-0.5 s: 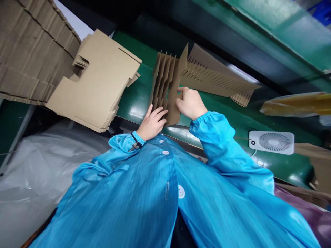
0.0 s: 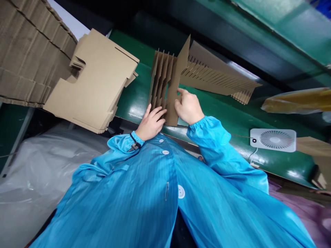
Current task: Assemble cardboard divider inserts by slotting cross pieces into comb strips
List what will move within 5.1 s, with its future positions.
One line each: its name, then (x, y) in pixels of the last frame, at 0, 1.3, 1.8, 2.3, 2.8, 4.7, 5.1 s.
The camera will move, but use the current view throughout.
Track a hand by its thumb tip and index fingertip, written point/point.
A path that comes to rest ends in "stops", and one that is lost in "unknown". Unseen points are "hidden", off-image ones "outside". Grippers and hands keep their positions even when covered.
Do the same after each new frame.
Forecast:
notched cardboard cross piece: (176, 81) (172, 87) (186, 89) stops
notched cardboard cross piece: (94, 81) (94, 81) (94, 81) (94, 81) (94, 81) (119, 13) (202, 86)
slotted cardboard comb strip: (216, 80) (216, 80) (216, 80) (205, 83) (218, 90) (229, 90) (229, 90)
left hand: (163, 123)/(165, 124) (160, 124)/(162, 125) (158, 123)/(159, 125) (152, 122)/(153, 124) (161, 124)/(161, 126) (128, 128)/(125, 116) (189, 136)/(199, 130)
right hand: (175, 99)/(175, 89) (169, 88)/(172, 93) (199, 94)/(197, 95) (229, 92)/(232, 79) (231, 109)/(235, 100) (202, 143)/(190, 116) (235, 123)/(229, 116)

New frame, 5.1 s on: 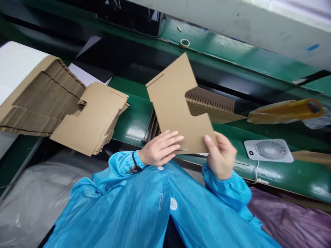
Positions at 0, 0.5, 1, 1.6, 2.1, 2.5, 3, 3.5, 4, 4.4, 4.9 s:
notched cardboard cross piece: (176, 110) (191, 115) (183, 113) (176, 114) (175, 114) (175, 115) (174, 114) (174, 115) (173, 116) stops
left hand: (174, 152)/(180, 145) (166, 147)/(167, 141) (166, 146)/(166, 143) (165, 146)/(165, 145) (166, 146)/(164, 145) (166, 146)/(164, 146) (165, 145)/(165, 146) (165, 145)/(164, 145) (164, 145)/(163, 146) (163, 144)/(165, 141) unknown
right hand: (205, 137)/(203, 132) (209, 135)/(214, 119) (192, 132)/(198, 116) (176, 138)/(182, 123) (172, 141)/(180, 126) (172, 140)/(179, 126) (174, 138)/(177, 126) (171, 134)/(178, 121) (172, 125)/(172, 122) (169, 123)/(170, 122) (173, 133)/(173, 129)

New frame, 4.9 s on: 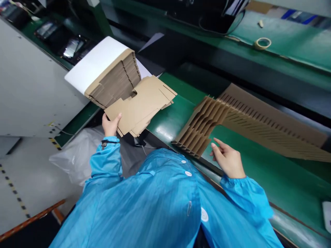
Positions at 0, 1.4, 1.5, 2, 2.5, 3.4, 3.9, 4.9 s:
notched cardboard cross piece: hidden (263, 135) (259, 135) (247, 131) (233, 127) (229, 128) (228, 128) (226, 131)
right hand: (211, 144)/(210, 139) (263, 165)/(243, 165) (258, 164)/(241, 163) (232, 155)/(225, 151) (205, 154)/(212, 146) (218, 127)/(217, 135) (217, 127)/(216, 132) (206, 129)/(204, 135)

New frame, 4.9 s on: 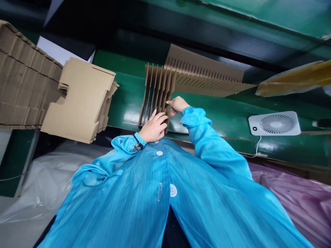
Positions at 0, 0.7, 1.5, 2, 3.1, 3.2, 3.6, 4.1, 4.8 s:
notched cardboard cross piece: (82, 101) (84, 102) (49, 101) (188, 95) (192, 94) (190, 95) (185, 93) (179, 94) (177, 95)
left hand: (164, 129)/(164, 129) (74, 118)/(47, 110) (34, 140)/outside (180, 140)/(192, 138) (169, 129)/(170, 120) stops
right hand: (164, 102)/(165, 108) (170, 105)/(172, 109) (172, 114)/(174, 113) (197, 114)/(193, 107) (200, 111)/(198, 96) (199, 111)/(196, 97) (188, 109)/(185, 97) (179, 115)/(180, 103) (175, 118)/(176, 106)

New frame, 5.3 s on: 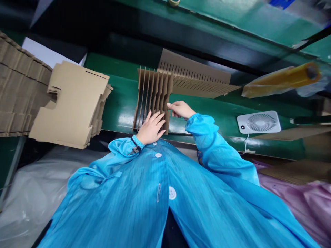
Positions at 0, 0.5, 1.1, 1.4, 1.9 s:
notched cardboard cross piece: (72, 105) (72, 105) (75, 110) (50, 106) (179, 101)
left hand: (164, 130)/(165, 122) (123, 115)/(119, 103) (48, 129)/(38, 132) (9, 145)/outside (180, 148)/(189, 144)
right hand: (166, 105)/(168, 112) (161, 104)/(171, 111) (161, 113)/(167, 113) (164, 112)/(169, 111) (193, 94)/(182, 105)

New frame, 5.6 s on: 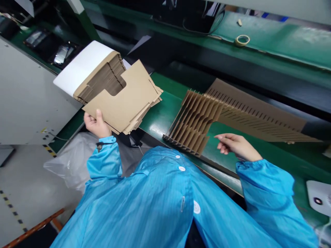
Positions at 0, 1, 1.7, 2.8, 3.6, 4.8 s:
notched cardboard cross piece: (126, 101) (251, 141) (233, 126) (217, 126) stops
notched cardboard cross piece: hidden (136, 102) (136, 102) (136, 102) (133, 106) (270, 150)
left hand: (96, 109)/(95, 104) (197, 157)/(204, 151) (198, 156)/(202, 152) (198, 154)/(198, 155) (115, 115)/(118, 117) (200, 161)/(209, 155)
right hand: (213, 137)/(215, 138) (250, 134)/(259, 141) (229, 127)/(235, 128) (210, 131)/(208, 134) (213, 137)/(218, 140) (269, 140)/(273, 143)

